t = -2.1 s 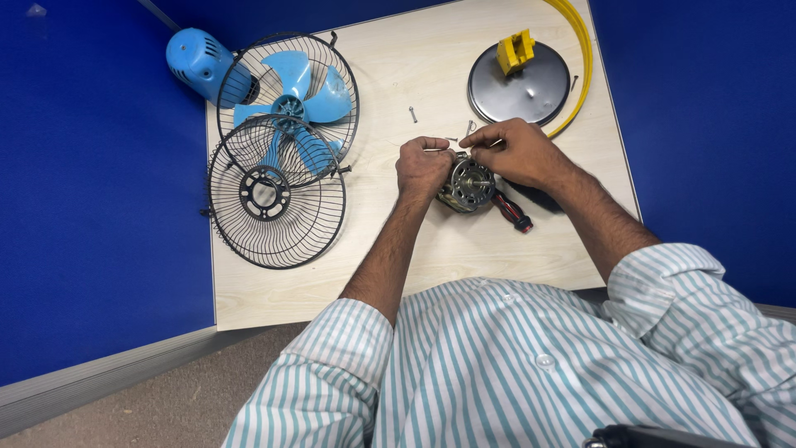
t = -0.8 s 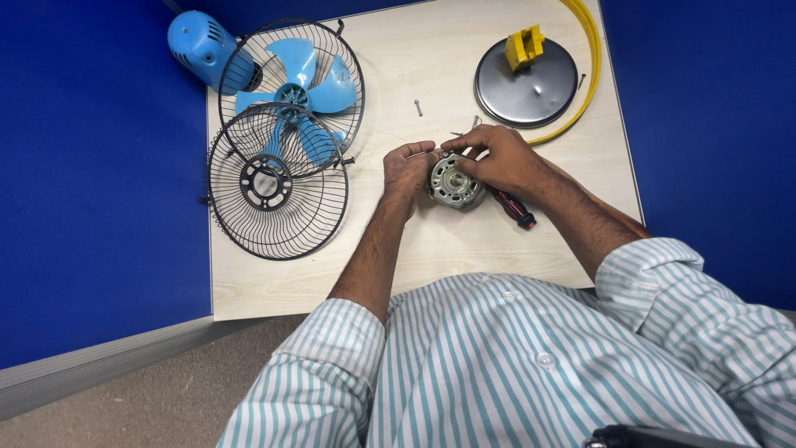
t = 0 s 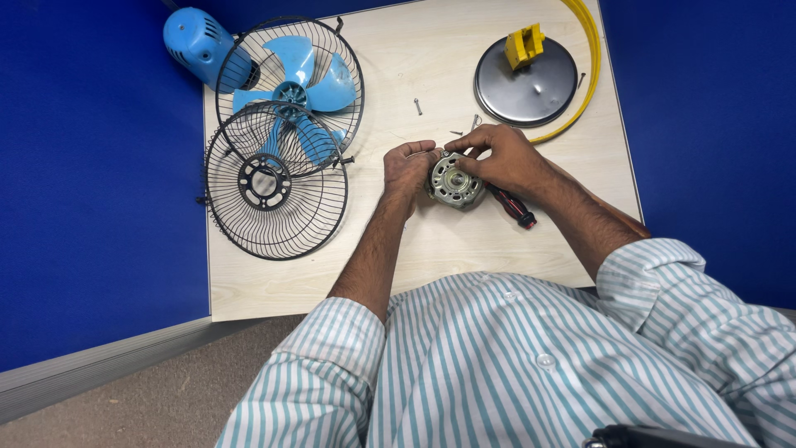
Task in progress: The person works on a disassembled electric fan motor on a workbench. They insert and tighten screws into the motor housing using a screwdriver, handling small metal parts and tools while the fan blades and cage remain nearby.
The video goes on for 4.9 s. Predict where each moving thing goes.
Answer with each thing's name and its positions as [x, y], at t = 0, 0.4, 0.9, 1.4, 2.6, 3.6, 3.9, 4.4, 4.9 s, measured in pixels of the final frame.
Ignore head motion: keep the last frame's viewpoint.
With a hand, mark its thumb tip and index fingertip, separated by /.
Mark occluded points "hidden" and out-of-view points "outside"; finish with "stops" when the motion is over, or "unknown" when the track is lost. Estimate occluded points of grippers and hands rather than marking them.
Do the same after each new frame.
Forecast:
left hand: [437, 155]/[432, 149] [437, 155]/[432, 149] [437, 157]/[433, 151] [439, 157]/[434, 151] [443, 157]/[436, 152] [443, 161]/[437, 153] [437, 160]/[438, 153] [437, 152]/[446, 150] [449, 193]/[450, 151]

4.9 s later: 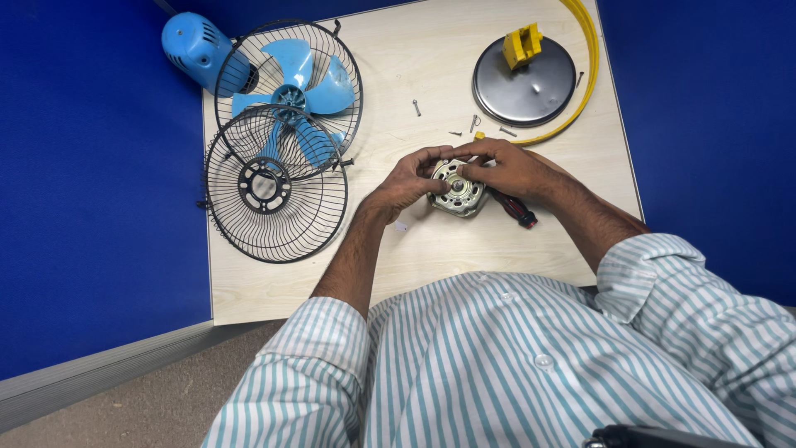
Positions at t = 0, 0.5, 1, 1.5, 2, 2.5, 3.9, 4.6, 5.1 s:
metal fan motor: [458, 188] [456, 191] [454, 192] [457, 190] [460, 189] [456, 184] [438, 162] [435, 159] [421, 156]
red and black screwdriver: [512, 208] [512, 208] [512, 208] [512, 208] [512, 208] [512, 208] hidden [489, 187] [502, 179]
left hand: [448, 194]/[449, 152] [444, 194]/[449, 150] [447, 195]/[446, 154] [449, 194]/[444, 155] [449, 191]/[445, 151] [444, 191]/[440, 140] [454, 163]/[420, 143] [453, 165]/[422, 139] [429, 163]/[412, 130]
right hand: [461, 172]/[452, 156] [457, 175]/[448, 159] [457, 175]/[450, 158] [459, 174]/[450, 158] [460, 173]/[458, 151] [458, 174]/[462, 141] [457, 171]/[459, 151] [488, 208]/[495, 180] [498, 191]/[493, 173]

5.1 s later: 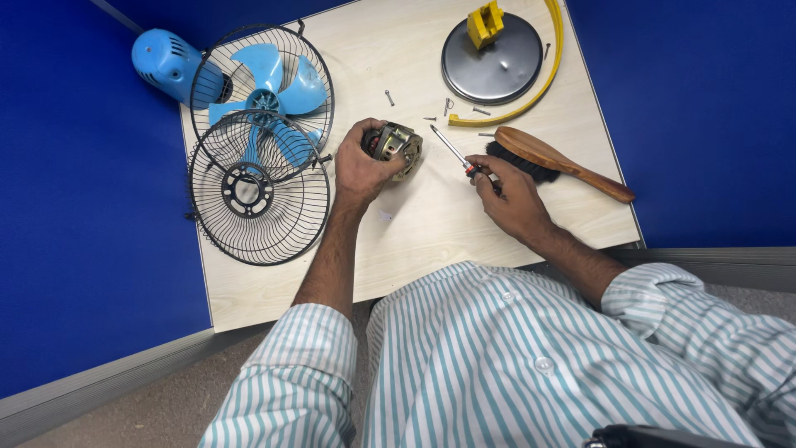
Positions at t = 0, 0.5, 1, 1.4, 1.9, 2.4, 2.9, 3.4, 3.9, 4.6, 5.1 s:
red and black screwdriver: [471, 168] [462, 178] [451, 176] [445, 174] [444, 171] [445, 172] [450, 174] stops
left hand: [403, 156]/[383, 124] [391, 180]/[361, 146] [393, 166]/[360, 138] [402, 165]/[365, 137] [404, 167]/[370, 140] [405, 166]/[370, 137] [408, 172]/[376, 136] [407, 172]/[379, 135] stops
right hand: [476, 177]/[469, 159] [466, 200]/[465, 165] [461, 196]/[452, 166] [455, 194]/[446, 164] [461, 191]/[451, 164] [456, 185]/[456, 163] [459, 191]/[466, 167] [458, 184]/[457, 173] [450, 194]/[457, 164] [461, 179]/[459, 179] [464, 182]/[464, 186]

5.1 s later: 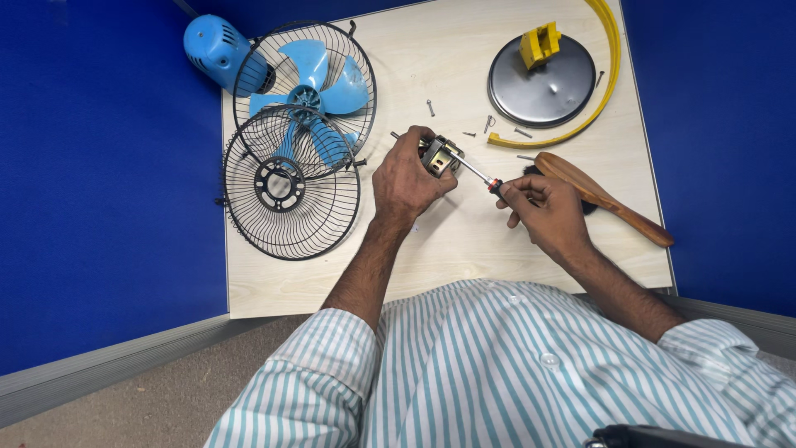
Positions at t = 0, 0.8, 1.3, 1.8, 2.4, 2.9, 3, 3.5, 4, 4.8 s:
left hand: [449, 179]/[428, 141] [452, 175]/[436, 136] [450, 174]/[436, 129] [447, 171]/[430, 124] [448, 175]/[430, 127] stops
right hand: [503, 193]/[502, 197] [499, 196]/[501, 194] [502, 198]/[506, 189] [498, 195]/[502, 186] [497, 203]/[511, 188] [491, 201]/[508, 171] [498, 203]/[509, 183] stops

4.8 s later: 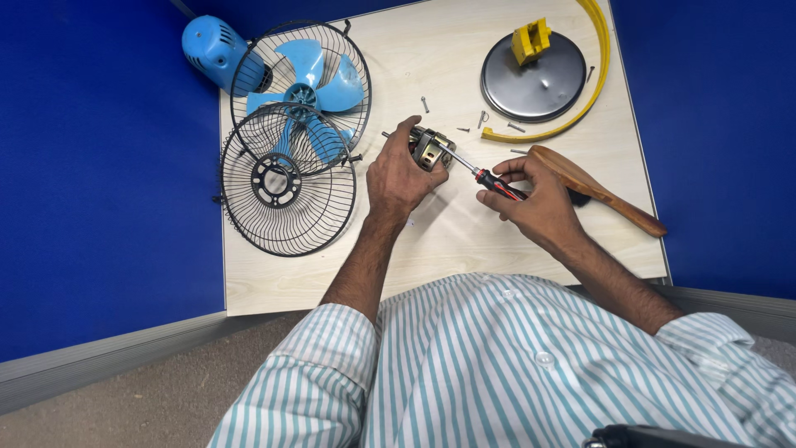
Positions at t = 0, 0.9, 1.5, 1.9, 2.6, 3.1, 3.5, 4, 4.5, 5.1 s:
right hand: [485, 200]/[503, 178] [490, 183]/[493, 186] [491, 183]/[494, 188] [486, 192]/[497, 177] [493, 187]/[499, 183] [487, 200]/[497, 180] [495, 170]/[492, 178] [480, 183]/[474, 165] [481, 195]/[469, 169] [470, 183]/[457, 163]

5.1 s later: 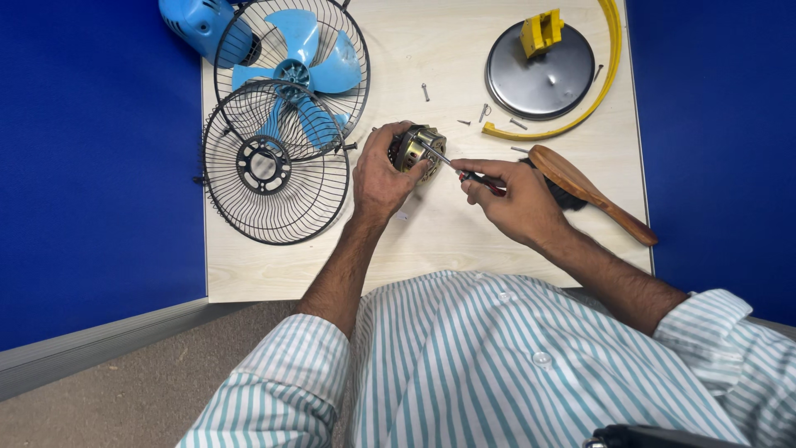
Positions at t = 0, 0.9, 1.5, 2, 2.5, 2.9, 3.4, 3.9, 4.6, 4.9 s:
metal fan motor: [418, 151] [421, 148] [423, 149] [425, 141] [424, 137] [425, 133] [434, 127] stops
red and black screwdriver: [465, 173] [465, 168] [468, 172] [469, 166] [469, 169] [468, 167] [505, 167] [518, 135] [495, 142] [485, 157]
silver bolt with nut: [425, 92] [425, 92] [425, 92] [425, 92] [425, 92] [425, 92] [425, 92] [425, 92] [429, 69] [425, 43]
silver motor housing screw: [423, 144] [422, 140] [426, 140] [428, 132] [432, 133] [433, 128] hidden hidden hidden hidden
left hand: [429, 165]/[406, 125] [433, 168]/[408, 125] [432, 168]/[413, 124] [440, 161]/[419, 121] [438, 154]/[421, 118] [436, 151]/[422, 115] [447, 151]/[429, 101] [431, 99]/[413, 77] [423, 74]/[423, 69] [424, 48]/[420, 47]
right hand: [458, 184]/[446, 161] [471, 185]/[460, 163] [480, 174]/[464, 165] [474, 178]/[463, 157] [471, 176]/[459, 160] [477, 168]/[458, 156] [497, 183]/[495, 170] [506, 151]/[514, 144] [486, 155]/[497, 138] [479, 171]/[492, 156]

